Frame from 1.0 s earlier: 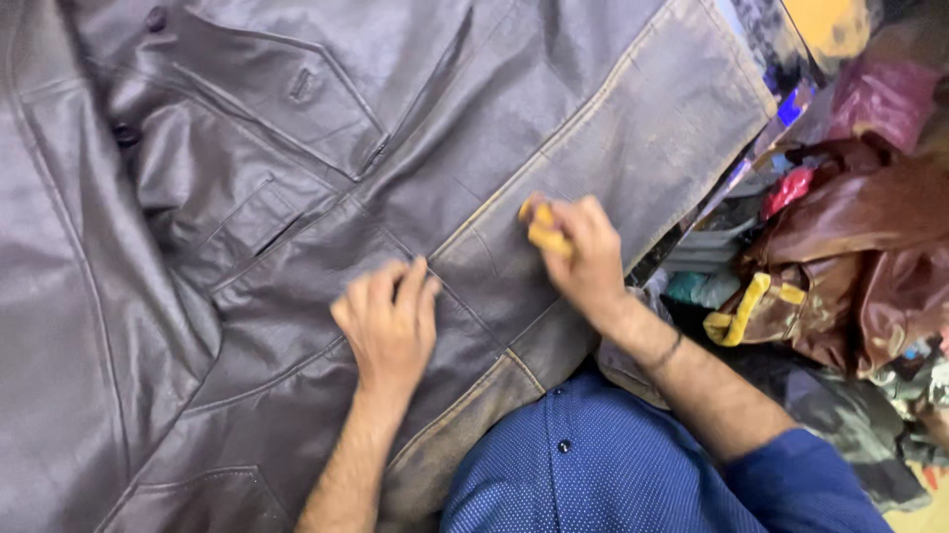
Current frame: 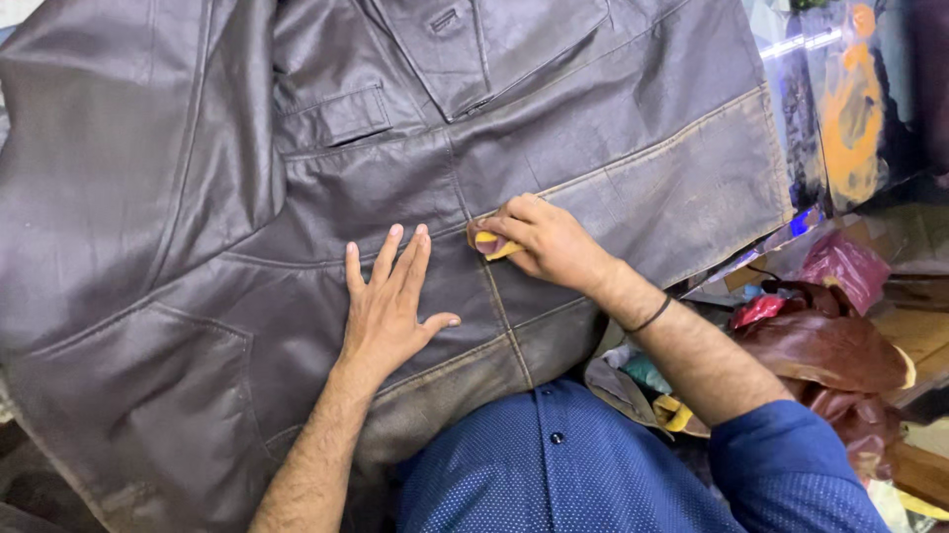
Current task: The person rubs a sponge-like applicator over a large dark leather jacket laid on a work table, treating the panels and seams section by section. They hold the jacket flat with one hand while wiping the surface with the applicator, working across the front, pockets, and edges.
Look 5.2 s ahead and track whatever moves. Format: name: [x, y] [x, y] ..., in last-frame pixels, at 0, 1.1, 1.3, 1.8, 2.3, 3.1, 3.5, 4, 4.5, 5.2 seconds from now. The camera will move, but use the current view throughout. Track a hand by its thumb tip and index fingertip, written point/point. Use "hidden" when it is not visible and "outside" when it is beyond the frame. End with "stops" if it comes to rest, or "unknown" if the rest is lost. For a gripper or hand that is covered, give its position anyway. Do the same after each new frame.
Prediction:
yellow sponge applicator: [494, 244] [526, 330] [581, 278] [500, 276] [497, 248] [500, 267] [579, 234] [589, 210] [660, 139] [726, 124]
left hand: [456, 323]/[422, 233] [487, 372]/[456, 293] [496, 360]/[466, 289] [484, 340]/[448, 255] [483, 340]/[447, 258] [486, 325]/[451, 249] [482, 325]/[444, 248] [504, 203]/[507, 166] [480, 187]/[481, 151] [476, 189]/[473, 147]
right hand: [502, 271]/[484, 248] [549, 330]/[527, 318] [577, 294]/[563, 294] [522, 278]/[492, 247] [508, 261]/[492, 231] [529, 258]/[527, 256] [585, 233]/[580, 234] [613, 195]/[604, 198] [649, 155]/[636, 142] [742, 129]/[734, 109]

